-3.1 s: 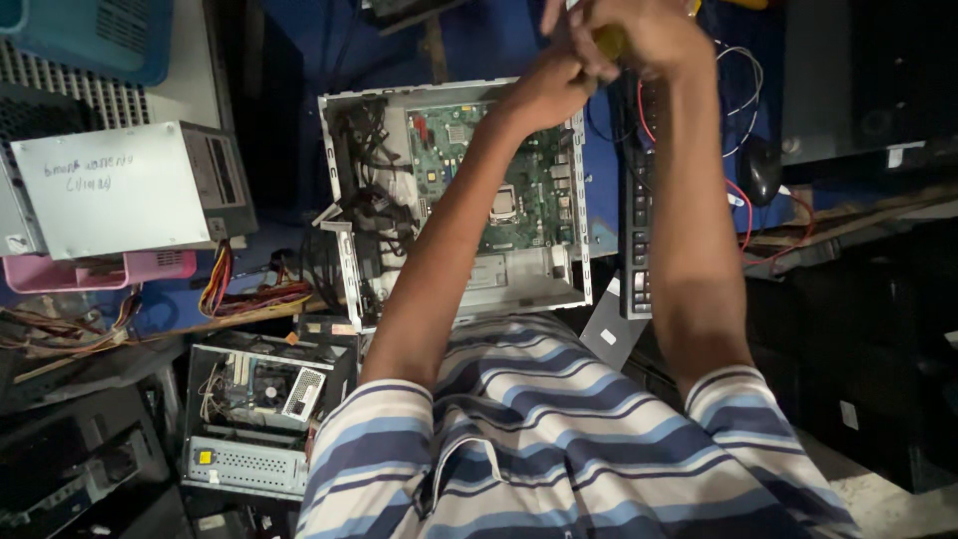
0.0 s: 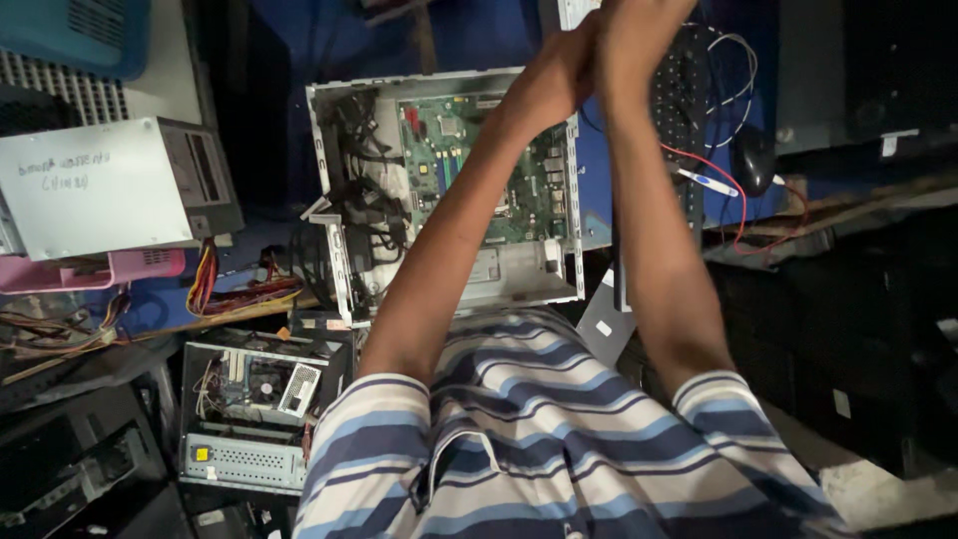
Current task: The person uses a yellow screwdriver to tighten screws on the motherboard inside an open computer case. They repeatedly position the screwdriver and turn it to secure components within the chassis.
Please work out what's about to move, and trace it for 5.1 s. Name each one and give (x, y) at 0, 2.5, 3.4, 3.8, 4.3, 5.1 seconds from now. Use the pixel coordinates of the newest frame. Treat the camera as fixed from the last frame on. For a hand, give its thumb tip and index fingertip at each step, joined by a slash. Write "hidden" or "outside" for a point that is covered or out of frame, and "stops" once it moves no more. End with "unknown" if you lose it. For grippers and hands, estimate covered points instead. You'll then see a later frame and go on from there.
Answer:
long yellow screwdriver: hidden (612, 29) (587, 58) (605, 53) (750, 210) (683, 204)
left hand: (594, 63)/(605, 29) (591, 63)/(597, 46) (589, 66)/(599, 33) (578, 84)/(572, 59) (463, 213)/(462, 203) (433, 243)/(435, 231)
right hand: outside outside/(602, 18) outside/(620, 16) outside/(661, 34) (928, 204)/(874, 235) (829, 187)/(796, 210)

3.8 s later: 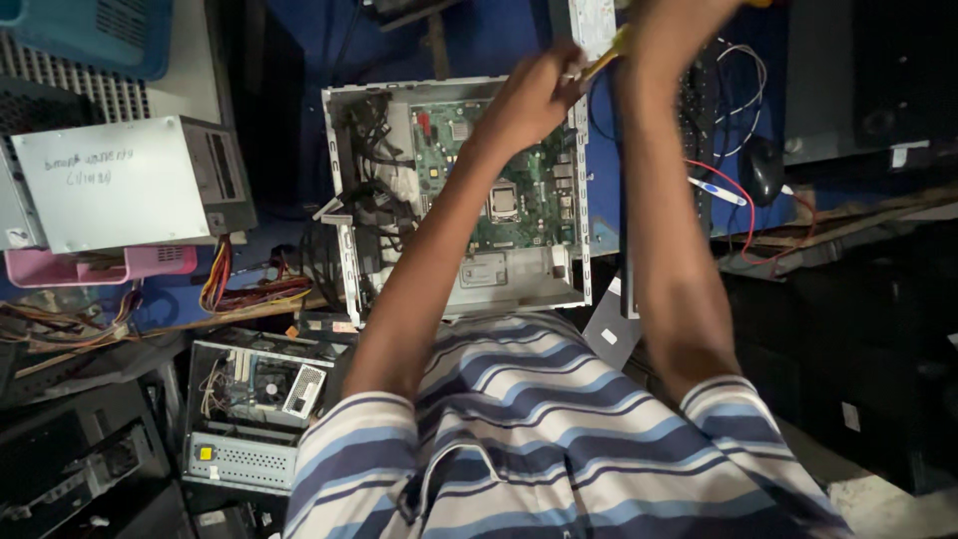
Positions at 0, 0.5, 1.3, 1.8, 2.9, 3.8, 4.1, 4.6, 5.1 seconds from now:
long yellow screwdriver: (614, 51) (756, 207) (688, 201) (687, 201) (687, 201) (709, 281) (707, 278) (694, 274) (687, 275)
left hand: (586, 81)/(581, 56) (469, 208)/(469, 198) (438, 238)/(441, 226) (431, 239)/(433, 226) (423, 243)/(426, 230) (512, 201)/(523, 188) (500, 204)/(508, 193) (470, 211)/(473, 202) (462, 210)/(466, 199)
right hand: outside/(669, 33) (933, 202)/(879, 233) (835, 185)/(801, 208) (828, 183)/(790, 214) (826, 184)/(784, 207) outside/(916, 381) outside/(926, 374) outside/(927, 374) outside/(924, 365)

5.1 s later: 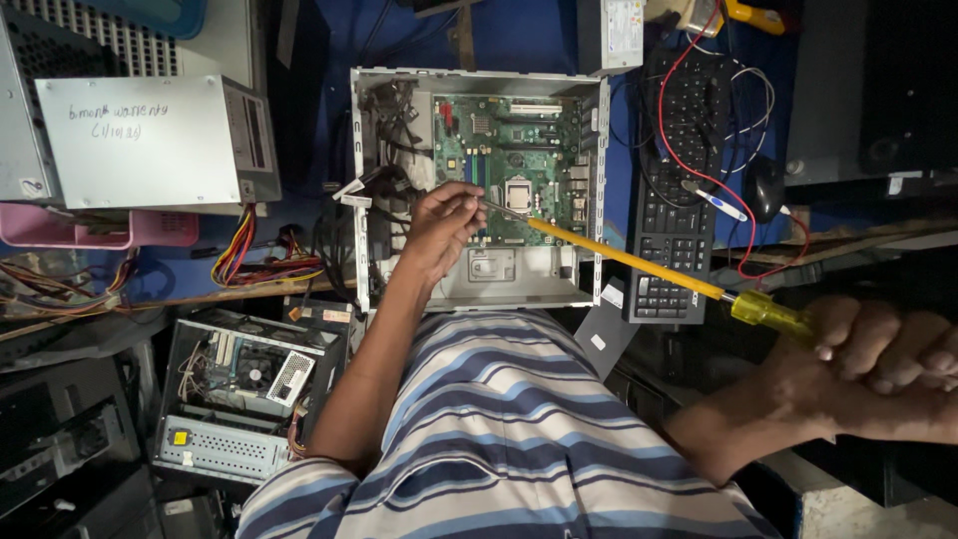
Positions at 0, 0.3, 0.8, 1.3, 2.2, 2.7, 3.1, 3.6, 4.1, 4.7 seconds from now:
long yellow screwdriver: (689, 281) (688, 282) (690, 244) (685, 136) (644, 131) (645, 133) (647, 131) (644, 124) (656, 124) (684, 181)
left hand: (472, 203)/(477, 193) (474, 206)/(476, 196) (477, 209)/(478, 185) (454, 245)/(455, 229) (451, 243)/(453, 227) (450, 245)/(454, 226) (452, 243)/(454, 227) (452, 243)/(454, 227) (520, 174)/(523, 159) (505, 175)/(511, 156)
right hand: outside/(910, 376) outside/(913, 377) outside/(918, 307) (879, 84)/(842, 97) (714, 66)/(700, 94) (716, 66)/(700, 93) (711, 60)/(703, 87) (695, 45)/(695, 80) (740, 39)/(738, 61) (904, 144)/(882, 155)

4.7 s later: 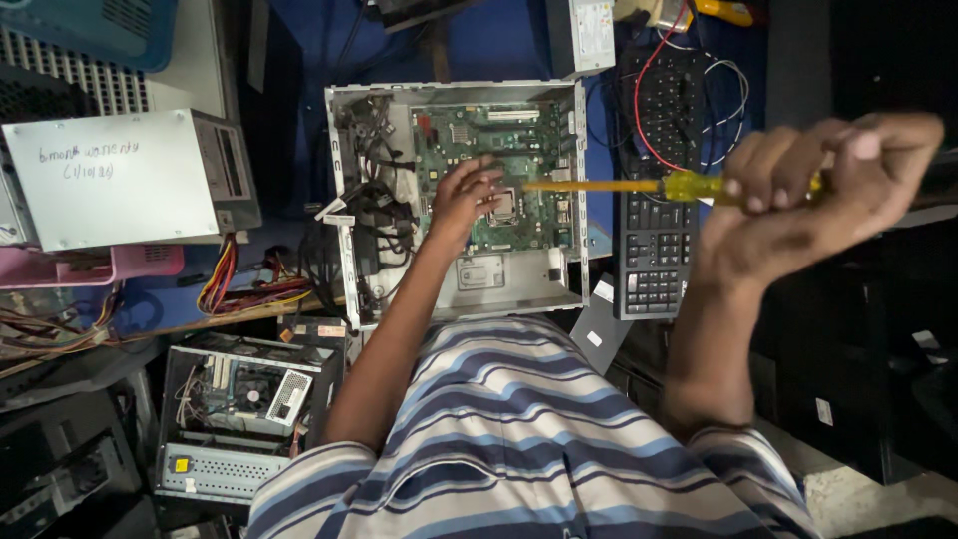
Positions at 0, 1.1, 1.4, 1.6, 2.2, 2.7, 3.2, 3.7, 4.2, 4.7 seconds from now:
long yellow screwdriver: (651, 186) (652, 212) (650, 210) (651, 207) (641, 212) (654, 213) (659, 214) (664, 213) (674, 210) (698, 175)
left hand: (483, 183)/(488, 162) (452, 184)/(456, 175) (449, 183)/(455, 181) (447, 185)/(452, 185) (419, 181)/(424, 170) (426, 192)/(431, 174) (421, 192)/(423, 178) (429, 196)/(428, 184) (432, 200)/(432, 178) (428, 224)/(428, 210)
right hand: (862, 140)/(841, 152) (941, 221)/(874, 218) (936, 201)/(873, 189) (933, 197)/(887, 178) (892, 219)/(865, 213) (936, 221)/(875, 218) (935, 219)/(886, 206) (930, 220)/(886, 212) (956, 227)/(909, 199) (947, 194)/(875, 189)

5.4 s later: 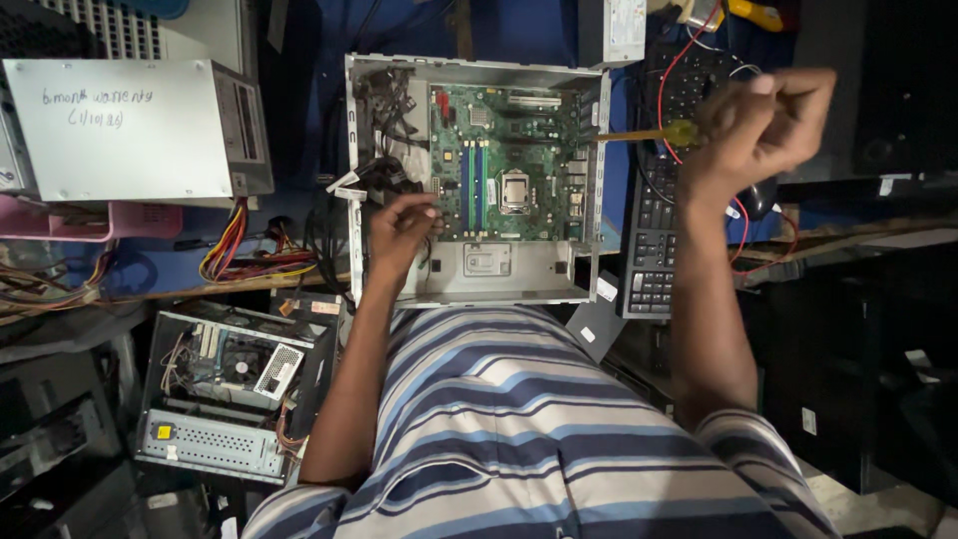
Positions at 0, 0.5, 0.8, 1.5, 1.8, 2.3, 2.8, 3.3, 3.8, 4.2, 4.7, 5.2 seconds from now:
long yellow screwdriver: (659, 133) (654, 132) (656, 132) (647, 136) (642, 125) (656, 104) (649, 100) (652, 103) (666, 85) (678, 84) (674, 83) (668, 74)
left hand: (432, 213)/(433, 198) (432, 212)/(433, 198) (432, 212)/(433, 198) (476, 190)/(480, 177) (637, 141)/(657, 94) (652, 104)/(668, 81) (647, 107)/(656, 90) (650, 122)/(648, 111) (652, 117)/(649, 102) (654, 120)/(647, 110) (652, 117)/(648, 106) (650, 106)/(633, 108)
right hand: (771, 75)/(758, 96) (752, 75)/(736, 95) (752, 77)/(738, 94) (709, 91)/(697, 101) (672, 70)/(673, 87) outside/(718, 1) outside outside (673, 6)/(656, 27) (670, 45)/(644, 61) (653, 51)/(637, 57) (655, 40)/(645, 50)

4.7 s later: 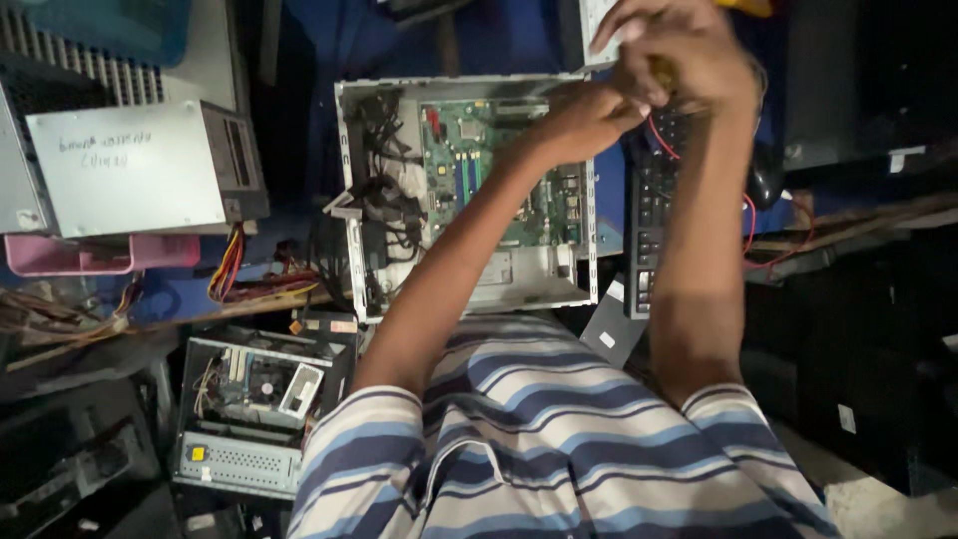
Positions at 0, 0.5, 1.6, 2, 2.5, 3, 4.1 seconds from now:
long yellow screwdriver: (659, 73) (653, 63) (650, 61) (632, 64) (639, 71) (632, 78) (628, 79)
left hand: (642, 108)/(638, 97) (640, 97)/(625, 100) (633, 96)/(629, 80) (633, 92)/(625, 87) (641, 96)/(636, 80) (631, 99)/(640, 70) (628, 102)/(637, 83)
right hand: (629, 44)/(614, 52) (631, 33)/(622, 44) (625, 33)/(613, 22) (623, 31)/(609, 18) (646, 33)/outside outside (642, 23)/(661, 15)

